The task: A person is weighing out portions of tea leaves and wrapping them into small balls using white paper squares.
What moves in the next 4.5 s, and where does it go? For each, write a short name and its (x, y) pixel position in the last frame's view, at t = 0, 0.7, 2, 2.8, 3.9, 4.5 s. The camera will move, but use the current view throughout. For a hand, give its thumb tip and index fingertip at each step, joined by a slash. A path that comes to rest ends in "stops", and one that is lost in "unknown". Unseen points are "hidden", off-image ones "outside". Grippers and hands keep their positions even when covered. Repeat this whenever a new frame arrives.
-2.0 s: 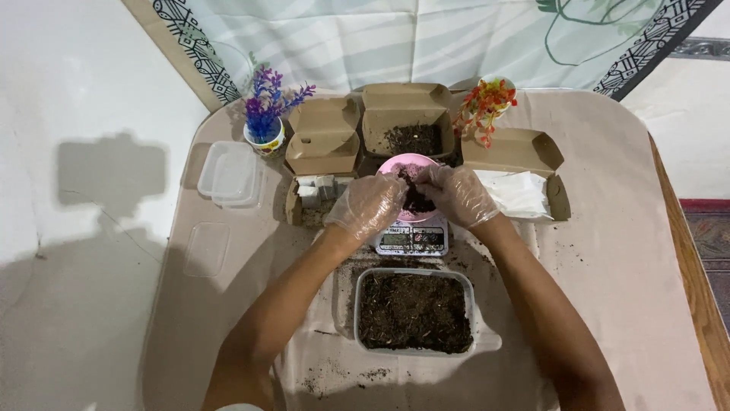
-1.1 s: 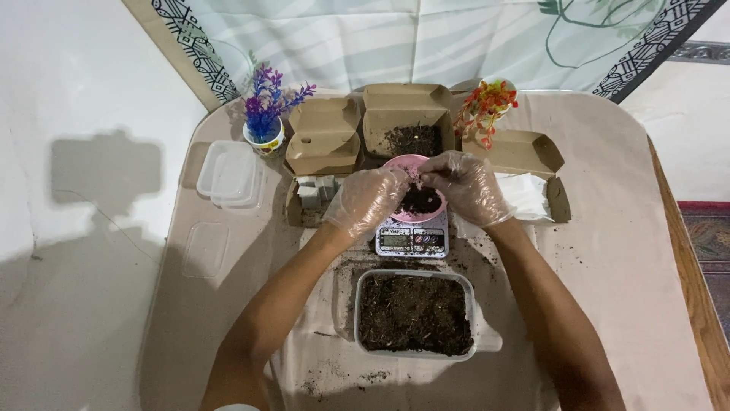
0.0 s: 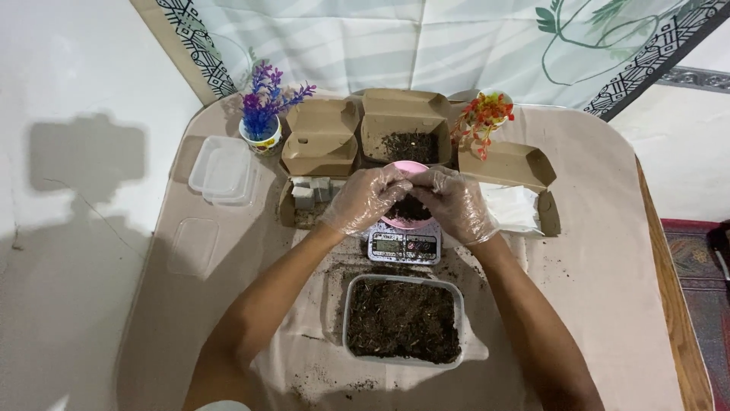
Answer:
left hand: (408, 187)/(406, 187) (385, 198)/(380, 190) (372, 208)/(366, 200) stops
right hand: (410, 189)/(405, 178) (425, 178)/(423, 163) (389, 206)/(387, 195) (403, 215)/(402, 198) (412, 182)/(410, 175) (413, 174)/(417, 173)

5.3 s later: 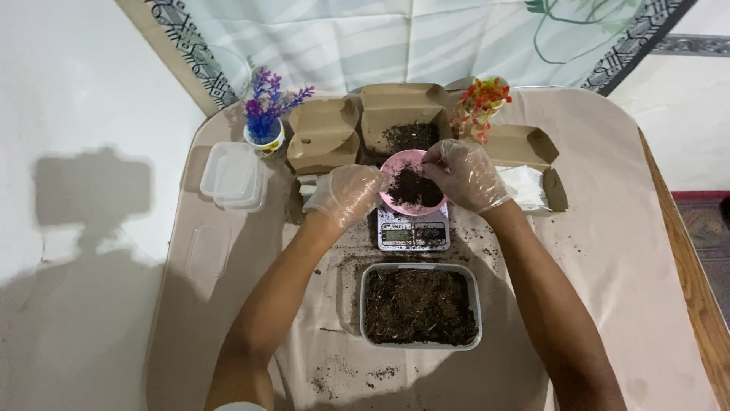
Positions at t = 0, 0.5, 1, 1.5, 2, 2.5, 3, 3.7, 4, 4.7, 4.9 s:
right hand: (420, 169)/(422, 159) (421, 174)/(415, 167) (409, 188)/(420, 177) (415, 181)/(428, 176) (409, 187)/(420, 174) (420, 161)/(416, 151) (406, 203)/(404, 185) (421, 156)/(410, 148) (417, 174)/(408, 166) (421, 183)/(429, 175) (414, 187)/(431, 182)

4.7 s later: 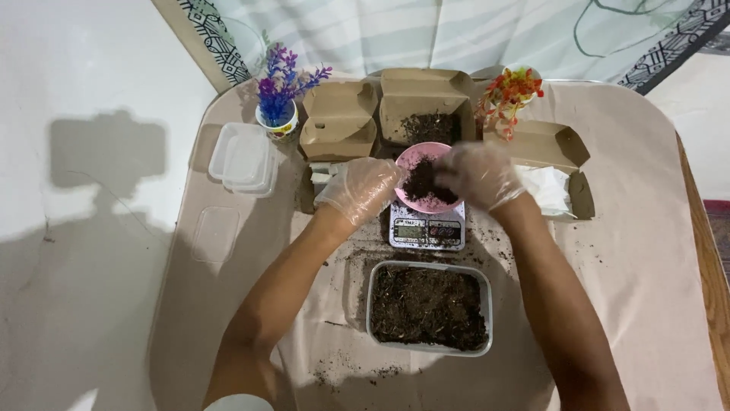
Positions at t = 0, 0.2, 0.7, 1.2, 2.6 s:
right hand: (439, 181)/(448, 173) (430, 185)/(449, 180) (449, 168)/(439, 162) (426, 168)/(444, 164) (426, 162)/(428, 157)

